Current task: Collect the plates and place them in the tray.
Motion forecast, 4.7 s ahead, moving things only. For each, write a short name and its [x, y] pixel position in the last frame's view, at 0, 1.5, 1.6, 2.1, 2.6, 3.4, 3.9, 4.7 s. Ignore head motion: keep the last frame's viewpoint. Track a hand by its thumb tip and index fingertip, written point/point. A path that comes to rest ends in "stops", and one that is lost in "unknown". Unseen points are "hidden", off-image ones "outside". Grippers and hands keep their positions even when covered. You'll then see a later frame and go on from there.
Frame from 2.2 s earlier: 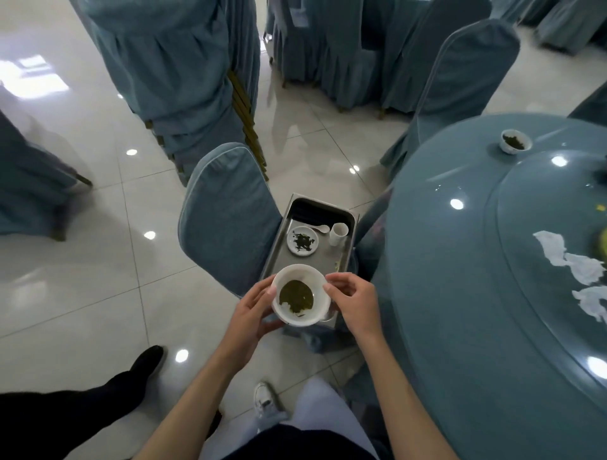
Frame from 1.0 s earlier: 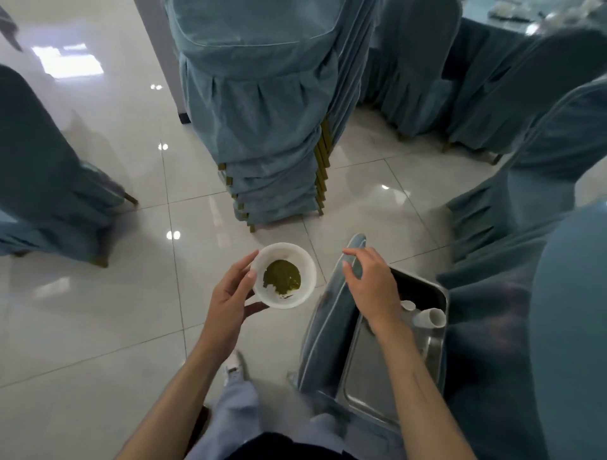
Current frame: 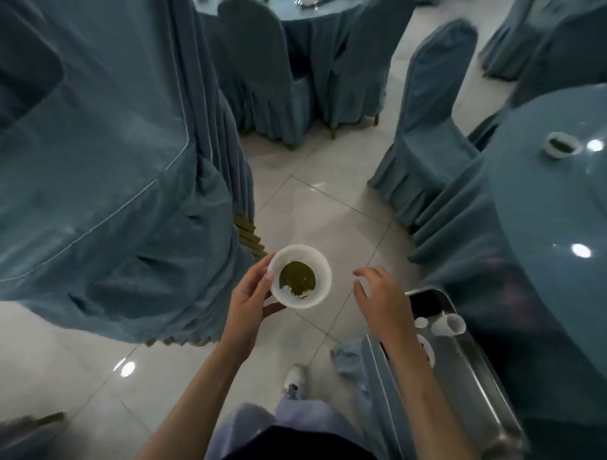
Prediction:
white bowl with a pool of green sauce: [300, 276] [504, 101] [517, 97] [543, 91] [548, 91] [536, 82] hidden hidden
white bowl coated in green sauce: [562, 145] [562, 145] [562, 145] [562, 145] [565, 143] [547, 99] [499, 72] [422, 18]
left hand: [271, 274]/[276, 257] [491, 89]/[497, 87] [503, 85]/[509, 84] [531, 80]/[537, 79] [538, 81]/[543, 81] [532, 74]/[536, 73] [487, 56]/[492, 55] [412, 5]/[417, 3]
right hand: [357, 278]/[356, 270] [526, 145]/[527, 145] [539, 141]/[538, 142] [568, 148]/[570, 150] [568, 155]/[564, 154] [564, 106]/[561, 108] [516, 78]/[511, 83] [436, 18]/[437, 20]

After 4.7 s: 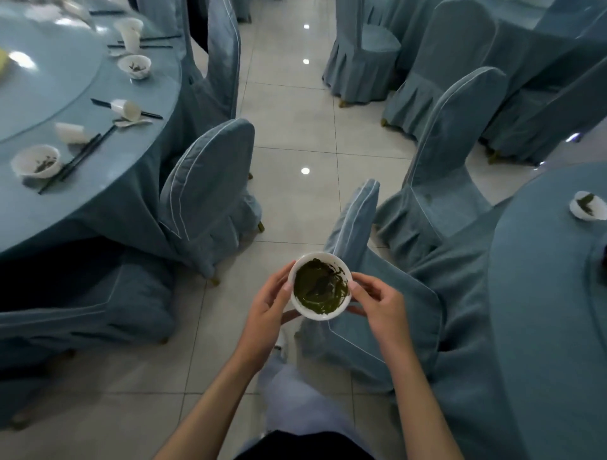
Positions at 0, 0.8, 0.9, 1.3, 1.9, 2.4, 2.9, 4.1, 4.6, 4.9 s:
white bowl coated in green sauce: [321, 285] [318, 128] [322, 115] [376, 92] [453, 65] [498, 58] [557, 98] [551, 74] [520, 19] hidden
white bowl with dark green and black residue: [588, 206] [588, 206] [588, 206] [588, 206] [588, 206] [588, 206] [588, 206] [563, 134] [518, 54] [514, 37]
left hand: [292, 283]/[298, 264] [300, 122]/[308, 116] [306, 109]/[314, 104] [363, 86]/[373, 84] [446, 58]/[454, 60] [491, 59]/[500, 61] [547, 94]/[557, 97] [542, 70]/[549, 74] [515, 26]/[523, 29] [514, 15]/[523, 17]
right hand: [350, 284]/[349, 276] [342, 136]/[341, 137] [346, 124]/[344, 126] [395, 111]/[391, 113] [465, 88]/[461, 90] [505, 111]/[507, 117] [564, 172]/[575, 180] [568, 137]/[563, 137] [531, 51]/[526, 52] [525, 42]/[522, 44]

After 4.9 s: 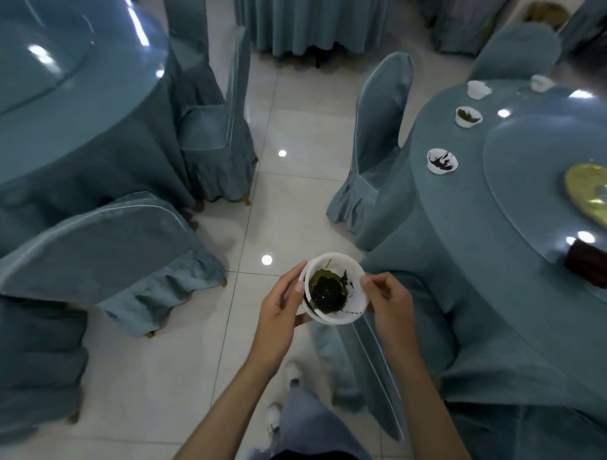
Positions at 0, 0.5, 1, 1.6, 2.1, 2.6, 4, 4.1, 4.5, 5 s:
white bowl with dark green and black residue: [336, 288] [299, 210] [330, 159] [362, 113] [402, 107] [422, 105] hidden hidden hidden hidden
white bowl with brown sauce smears: [441, 161] [441, 161] [441, 161] [441, 161] [441, 161] [441, 164] [391, 29] [389, 25] [395, 20] [426, 34]
left hand: [301, 283]/[305, 264] [277, 195]/[282, 185] [316, 140]/[324, 136] [352, 98]/[362, 97] [394, 93]/[401, 93] [416, 90]/[422, 90] [382, 17]/[391, 19] [381, 13]/[389, 14] [391, 11]/[398, 12] [425, 25]/[432, 26]
right hand: [363, 280]/[361, 285] [322, 209]/[323, 205] [349, 166]/[352, 154] [381, 123]/[382, 117] [439, 156]/[439, 155] [447, 174]/[442, 178] [403, 42]/[400, 45] [400, 37]/[398, 42] [406, 29]/[409, 31] [430, 47]/[435, 46]

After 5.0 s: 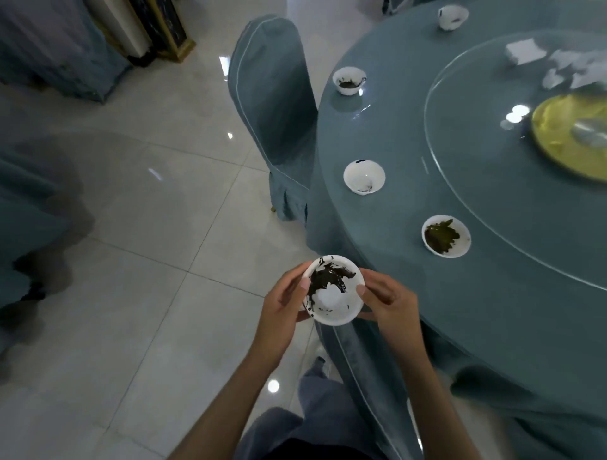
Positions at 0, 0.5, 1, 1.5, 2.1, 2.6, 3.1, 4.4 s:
white bowl with brown sauce smears: [333, 289] [356, 256] [351, 242] [326, 218] [260, 167] hidden hidden hidden
white bowl with a green sauce patch: [446, 236] [446, 236] [447, 236] [427, 225] [292, 180] [277, 155] [321, 128] [238, 67]
nearly empty white bowl with black specks: [364, 176] [364, 176] [364, 176] [364, 176] [364, 176] [364, 176] [364, 176] [261, 72]
left hand: [304, 280]/[312, 264] [332, 239]/[340, 228] [329, 225]/[337, 215] [303, 203]/[311, 192] [256, 154]/[264, 143] [258, 136]/[268, 129] [307, 114]/[315, 106] [234, 54]/[243, 51]
right hand: [360, 288]/[358, 274] [406, 262]/[410, 256] [452, 251]/[453, 256] [444, 241]/[443, 244] [314, 173]/[311, 174] [301, 150]/[303, 148] [348, 134]/[349, 132] [273, 59]/[270, 62]

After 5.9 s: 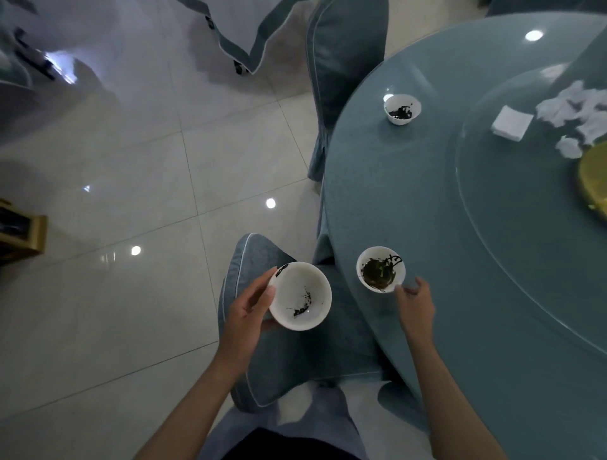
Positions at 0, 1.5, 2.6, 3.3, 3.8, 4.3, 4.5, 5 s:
nearly empty white bowl with black specks: [299, 296] [194, 162] hidden hidden hidden hidden hidden hidden
white bowl with green leftovers and black streaks: [380, 269] [223, 170] [281, 69] [355, 56] [367, 49] [353, 5] outside outside
white bowl with black sauce splatters: [402, 109] [402, 109] [402, 109] [402, 109] [396, 106] [382, 28] outside outside
left hand: [272, 290]/[275, 271] [178, 151]/[186, 139] [268, 48]/[281, 42] [345, 40]/[358, 33] [359, 32]/[371, 27] outside outside outside
right hand: [398, 287]/[414, 280] [232, 156]/[229, 160] [298, 63]/[300, 65] [393, 98]/[409, 102] [407, 111]/[403, 115] [393, 25]/[391, 29] outside outside

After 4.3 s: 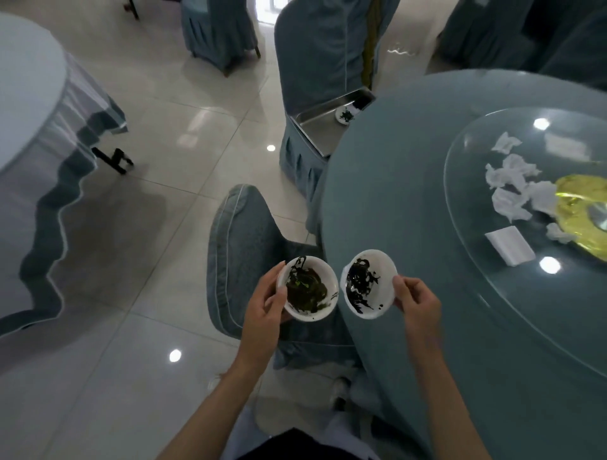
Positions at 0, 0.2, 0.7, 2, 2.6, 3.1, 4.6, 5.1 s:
white bowl with green leftovers and black streaks: [308, 288] [257, 281] [142, 251] hidden hidden hidden hidden hidden
white bowl with black sauce splatters: [369, 284] [303, 277] [182, 252] [233, 81] [279, 53] [319, 50] [353, 120] [354, 101]
left hand: [284, 288]/[285, 265] [236, 279]/[242, 256] [130, 249]/[141, 228] [216, 71]/[225, 62] [268, 42]/[277, 39] [311, 38]/[317, 38] [350, 116]/[353, 119] [349, 78]/[352, 81]
right hand: [396, 281]/[390, 283] [329, 276]/[324, 278] [211, 247]/[210, 251] [253, 78]/[255, 79] [293, 57]/[296, 53] [330, 59]/[333, 53] [357, 123]/[361, 121] [354, 91]/[358, 91]

